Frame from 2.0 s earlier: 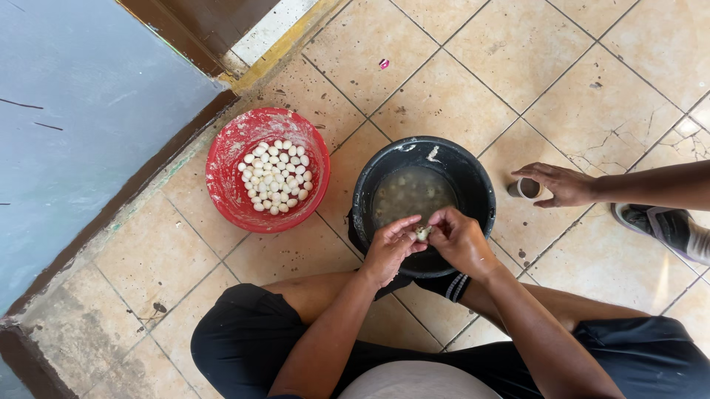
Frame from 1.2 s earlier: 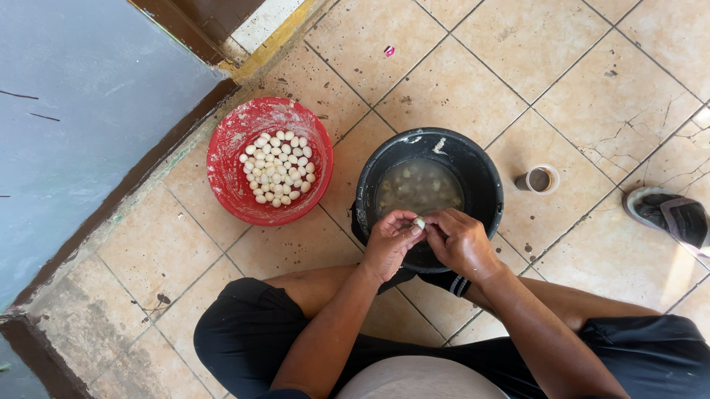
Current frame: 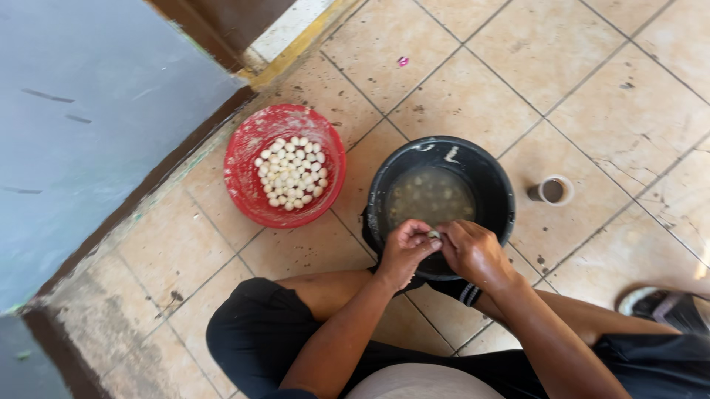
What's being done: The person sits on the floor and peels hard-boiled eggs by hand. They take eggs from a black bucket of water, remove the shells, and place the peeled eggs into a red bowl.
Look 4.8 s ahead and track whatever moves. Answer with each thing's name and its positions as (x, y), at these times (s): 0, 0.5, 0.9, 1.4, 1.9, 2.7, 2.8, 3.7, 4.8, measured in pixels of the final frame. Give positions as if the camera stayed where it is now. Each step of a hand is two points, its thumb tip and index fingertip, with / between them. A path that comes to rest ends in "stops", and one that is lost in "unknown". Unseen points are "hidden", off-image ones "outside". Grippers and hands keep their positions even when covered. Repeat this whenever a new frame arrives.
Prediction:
small quail egg: (434, 235) (434, 232) (434, 232) (434, 229) (436, 217) (437, 224) (436, 223) (439, 223) (442, 227)
left hand: (436, 242)/(431, 231) (432, 239)/(429, 228) (435, 237)/(430, 227) (427, 228)/(436, 219) (430, 223)/(432, 211) (431, 226)/(435, 217) (429, 225)/(435, 216) (435, 228)/(437, 217) (438, 230)/(439, 219)
right hand: (441, 237)/(441, 229) (447, 233)/(446, 227) (441, 237)/(441, 230) (460, 221)/(460, 215) (442, 225)/(440, 215) (458, 217)/(456, 214) (463, 213)/(461, 210) (449, 219)/(442, 216) (453, 227)/(452, 223)

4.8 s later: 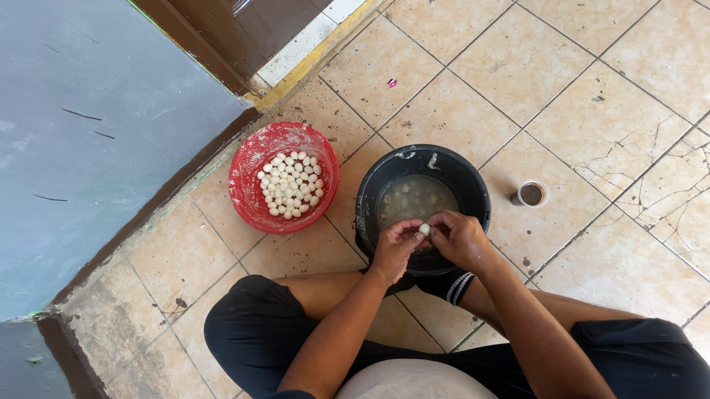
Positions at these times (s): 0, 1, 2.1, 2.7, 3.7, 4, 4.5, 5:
small quail egg: (424, 229) (414, 227) (416, 231) (420, 230) (417, 229) (418, 229) (410, 223) (420, 228)
left hand: (421, 234)/(422, 223) (410, 230)/(413, 220) (419, 237)/(412, 227) (409, 228)/(419, 221) (419, 233)/(419, 221) (417, 232)/(418, 221) (404, 222)/(407, 214) (417, 230)/(418, 222)
right hand: (433, 228)/(432, 224) (444, 215)/(443, 209) (424, 234)/(428, 228) (430, 227)/(433, 224) (423, 229)/(427, 224) (425, 226)/(426, 224) (435, 225)/(436, 220) (423, 231)/(420, 223)

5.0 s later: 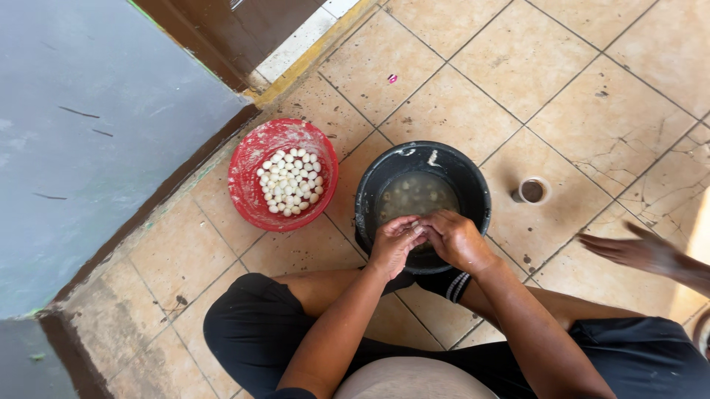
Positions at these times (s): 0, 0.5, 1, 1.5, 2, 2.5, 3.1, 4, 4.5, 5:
small quail egg: (420, 226) (420, 226) (405, 227) hidden hidden hidden hidden hidden hidden hidden
left hand: (418, 228)/(419, 220) (421, 229)/(422, 221) (400, 225)/(408, 213) (264, 189)/(269, 190) (356, 235)/(361, 226) (385, 234)/(386, 219) (416, 240)/(418, 228) (415, 237)/(420, 226) (413, 235)/(421, 224) (418, 239)/(416, 227)
right hand: (424, 230)/(420, 222) (428, 226)/(428, 220) (440, 215)/(443, 213) (436, 226)/(438, 221) (404, 203)/(402, 200) (408, 221)/(408, 220) (423, 237)/(419, 230) (427, 233)/(430, 229) (447, 221)/(446, 217) (426, 235)/(423, 228)

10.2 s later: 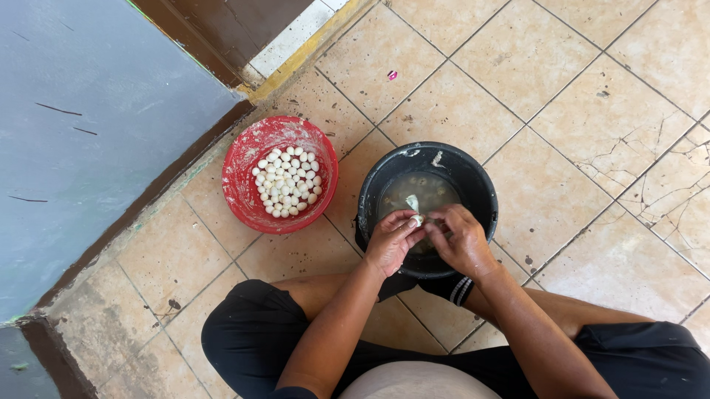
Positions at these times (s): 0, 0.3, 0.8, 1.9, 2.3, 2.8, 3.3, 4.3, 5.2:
left hand: (413, 221)/(414, 215) (418, 227)/(416, 219) (425, 229)/(420, 221) (278, 194)/(267, 195) (381, 234)/(379, 220) (416, 232)/(417, 217) (418, 237)/(417, 224) (415, 239)/(417, 226) (413, 232)/(416, 221)
right hand: (432, 226)/(434, 218) (427, 228)/(429, 222) (431, 226)/(434, 222) (430, 216)/(428, 210) (404, 227)/(403, 225) (426, 226)/(425, 218) (422, 229)/(424, 224) (420, 231)/(424, 224) (445, 216)/(442, 210)

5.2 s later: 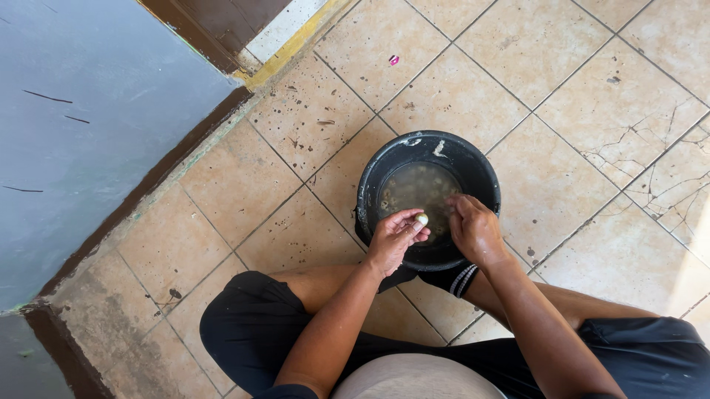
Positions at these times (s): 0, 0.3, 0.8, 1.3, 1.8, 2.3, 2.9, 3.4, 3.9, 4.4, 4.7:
left hand: (420, 223)/(423, 212) (423, 225)/(423, 217) (423, 228)/(428, 215) (420, 226)/(423, 212) (427, 232)/(428, 218) (423, 230)/(427, 216) (412, 223)/(408, 210) (421, 225)/(420, 209) (426, 230)/(421, 215) (429, 232)/(426, 218) (424, 229)/(433, 217)
right hand: (454, 207)/(451, 201) (429, 223)/(427, 215) (437, 216)/(436, 213) (431, 222)/(431, 214) (434, 220)/(438, 215) (436, 216)/(437, 213) (437, 215)/(434, 207) (431, 216)/(427, 211) (432, 220)/(433, 210) (434, 221)/(439, 213) (438, 221)/(438, 217)

